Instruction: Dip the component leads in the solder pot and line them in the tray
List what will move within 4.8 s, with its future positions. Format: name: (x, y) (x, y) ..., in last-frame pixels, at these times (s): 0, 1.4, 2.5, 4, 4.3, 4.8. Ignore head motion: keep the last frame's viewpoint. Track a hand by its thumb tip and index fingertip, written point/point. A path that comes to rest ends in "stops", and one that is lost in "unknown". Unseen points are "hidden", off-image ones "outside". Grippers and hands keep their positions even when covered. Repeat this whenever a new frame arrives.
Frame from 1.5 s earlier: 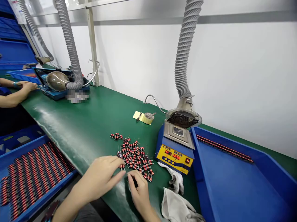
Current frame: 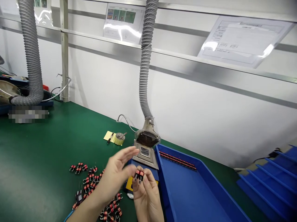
red and black coil component: (139, 175) (144, 187) (134, 180) hidden hidden (135, 188)
left hand: (138, 165)/(136, 151) (151, 196)/(153, 176) (147, 178)/(145, 189) (148, 187)/(148, 196) (148, 188)/(147, 198) (143, 184)/(147, 194)
right hand: (143, 174)/(143, 174) (152, 180)/(149, 192) (149, 185)/(151, 181) (152, 187)/(149, 201) (154, 181)/(154, 203) (150, 191)/(149, 185)

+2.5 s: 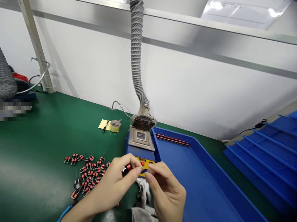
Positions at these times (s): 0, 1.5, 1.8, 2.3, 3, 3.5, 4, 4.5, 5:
red and black coil component: (127, 169) hidden hidden (128, 177) (128, 178) (128, 178) hidden hidden hidden
left hand: (141, 165)/(140, 176) (142, 175)/(143, 182) (142, 176)/(142, 184) (137, 172)/(141, 182) (139, 172)/(142, 181) (137, 172)/(141, 182) (139, 175)/(142, 183) (140, 176)/(142, 186) (140, 174)/(142, 183)
right hand: (144, 171)/(146, 168) (147, 173)/(144, 186) (148, 167)/(149, 188) (145, 177)/(142, 174) (156, 174)/(151, 176) (146, 178)/(144, 173) (154, 172)/(149, 186) (154, 172)/(148, 186) (154, 172)/(148, 190)

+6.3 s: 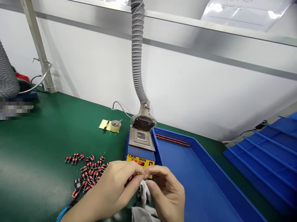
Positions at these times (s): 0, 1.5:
red and black coil component: (130, 178) (137, 164)
left hand: (140, 172)/(143, 182) (144, 169)/(143, 149)
right hand: (147, 174)/(146, 178) (140, 167)/(136, 158)

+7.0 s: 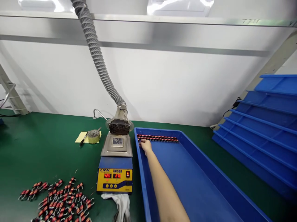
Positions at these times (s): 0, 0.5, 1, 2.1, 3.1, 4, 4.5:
red and black coil component: hidden outside outside (43, 177) (57, 191) (51, 190) (40, 189)

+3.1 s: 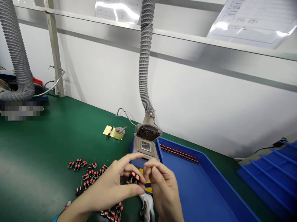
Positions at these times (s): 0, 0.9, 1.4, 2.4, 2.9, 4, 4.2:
red and black coil component: (135, 177) (133, 175) (124, 171) (121, 167) (123, 171) (124, 174) (124, 175)
left hand: (143, 192)/(145, 156) (142, 179)/(145, 164) (137, 168)/(135, 179) (135, 164)/(134, 173) (136, 169)/(135, 180) (132, 172)/(134, 180) (130, 168)/(134, 177)
right hand: (153, 166)/(146, 169) (142, 168)/(139, 176) (137, 169)/(137, 173) (137, 169)/(137, 176) (140, 173)/(134, 174) (142, 168)/(138, 180) (148, 170)/(142, 180)

